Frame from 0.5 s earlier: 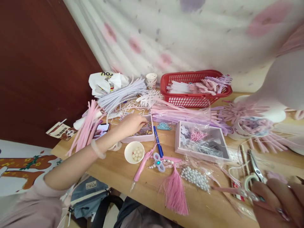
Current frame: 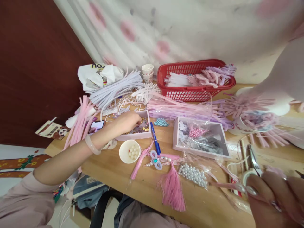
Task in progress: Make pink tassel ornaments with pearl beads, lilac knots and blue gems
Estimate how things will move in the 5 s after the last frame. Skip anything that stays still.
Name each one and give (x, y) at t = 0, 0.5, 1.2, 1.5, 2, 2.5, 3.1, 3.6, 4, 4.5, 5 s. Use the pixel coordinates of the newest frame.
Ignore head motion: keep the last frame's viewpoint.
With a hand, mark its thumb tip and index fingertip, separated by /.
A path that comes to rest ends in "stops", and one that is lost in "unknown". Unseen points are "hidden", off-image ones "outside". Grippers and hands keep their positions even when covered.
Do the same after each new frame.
pink tassel strand with pearl beads: hidden (242, 191) (276, 227) outside (278, 202) outside outside outside outside outside outside
clear bag of white pearls: (193, 175) (193, 175) (193, 175) (193, 175) (193, 175) (193, 175) (193, 175) (195, 169) (197, 164) (223, 183) (239, 209)
left hand: (138, 124)/(139, 128) (134, 123)/(138, 123) (194, 153)/(198, 157) (193, 150)/(194, 152) (198, 154)/(197, 152) (198, 141)/(198, 142) (216, 151)/(218, 156) (207, 195)/(223, 203) (213, 171)/(216, 180) outside outside

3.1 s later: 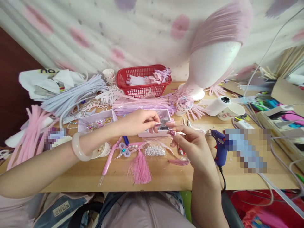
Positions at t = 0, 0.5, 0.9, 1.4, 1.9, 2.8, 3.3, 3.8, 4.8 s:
pink tassel strand with pearl beads: (186, 160) (176, 163) (178, 161) (177, 164) (182, 169) (183, 169) (191, 167) (166, 165) (136, 143)
clear bag of white pearls: (155, 151) (156, 146) (156, 142) (171, 148) (181, 161) (166, 159) (164, 149) hidden hidden
left hand: (156, 123)/(159, 127) (153, 153)/(163, 154) (151, 134)/(156, 141) (162, 159)/(166, 162) (176, 182)/(167, 180) (164, 149)/(161, 154) (144, 125)/(155, 125) (137, 135)/(137, 139) (130, 135)/(130, 135)
right hand: (170, 131)/(170, 133) (167, 136)/(168, 139) (168, 131)/(167, 132) (172, 135)/(172, 139) (174, 147)/(174, 152) (164, 144)/(163, 146) (176, 137)/(174, 141) (153, 144)/(152, 148) (135, 145)/(129, 148)

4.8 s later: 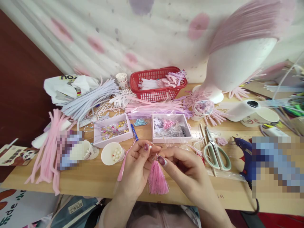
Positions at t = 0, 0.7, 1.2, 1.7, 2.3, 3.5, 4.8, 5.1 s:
pink tassel strand with pearl beads: (159, 155) (163, 158) (165, 161) (161, 158) (161, 159) (162, 161) (174, 163) (173, 161)
left hand: (152, 146)/(150, 146) (157, 150)/(159, 154) (162, 155)/(162, 158) (155, 152)/(156, 152) (160, 155)/(159, 155) (157, 155)/(156, 155) (163, 155)/(161, 157) (161, 154)/(158, 157)
right hand: (159, 158)/(151, 161) (163, 160)/(156, 167) (167, 163)/(163, 170) (163, 162)/(157, 163) (163, 161)/(156, 162) (165, 161)/(157, 158) (170, 161)/(162, 161) (169, 160)/(162, 160)

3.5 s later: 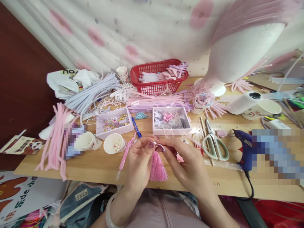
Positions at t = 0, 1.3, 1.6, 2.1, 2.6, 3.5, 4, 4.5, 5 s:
pink tassel strand with pearl beads: (161, 147) (171, 149) (171, 148) (169, 146) (165, 143) (164, 164) (155, 164) (135, 157) (142, 152)
left hand: (156, 141)/(155, 142) (162, 142)/(159, 144) (160, 142)/(156, 144) (157, 137)/(156, 144) (157, 129)/(156, 136) (160, 127)/(146, 120) (116, 130)/(121, 129) (130, 145)/(136, 145) (132, 129)/(134, 135)
right hand: (163, 148)/(155, 145) (168, 148)/(160, 148) (168, 147)/(160, 147) (165, 147)/(158, 141) (169, 144)/(167, 144) (159, 149)/(158, 154) (146, 144)/(152, 150) (133, 152)/(137, 158) (139, 160)/(141, 148)

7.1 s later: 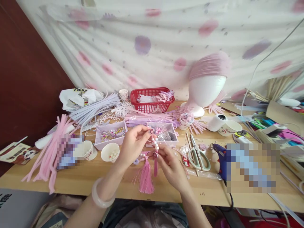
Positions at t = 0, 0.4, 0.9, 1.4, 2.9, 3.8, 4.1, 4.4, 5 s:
pink tassel strand with pearl beads: (156, 147) (151, 153) (145, 159) (147, 159) hidden (148, 151) (154, 145) (156, 144) (156, 142)
clear bag of pink beads: (158, 131) (158, 131) (158, 131) (149, 122) (137, 136) hidden hidden hidden hidden
lilac knot: hidden hidden hidden hidden hidden (163, 120) (162, 121) (163, 117) (184, 109)
left hand: (153, 130)/(152, 133) (145, 142)/(145, 146) (145, 149)/(145, 154) (146, 151)/(147, 156) unknown
right hand: (156, 153)/(152, 148) (153, 160)/(148, 153) (158, 123)/(162, 109) (157, 109)/(155, 111) (153, 130)/(151, 130) (163, 117)/(159, 118) (162, 118)/(159, 117) (164, 114)/(161, 113) (185, 106)/(181, 107)

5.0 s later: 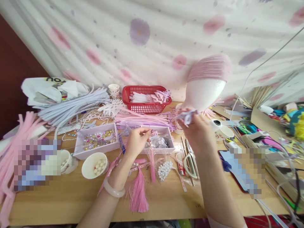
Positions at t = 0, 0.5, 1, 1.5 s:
pink tassel strand with pearl beads: (151, 151) (149, 151) (145, 187) (166, 189)
lilac knot: (187, 117) (182, 184) (164, 176) (186, 189)
left hand: (153, 131)/(153, 132) (148, 130)/(148, 129) (153, 162)/(143, 155) (172, 167)/(159, 165)
right hand: (189, 113)/(184, 114) (179, 173)/(176, 184) (159, 171)/(163, 178) (183, 177)/(177, 181)

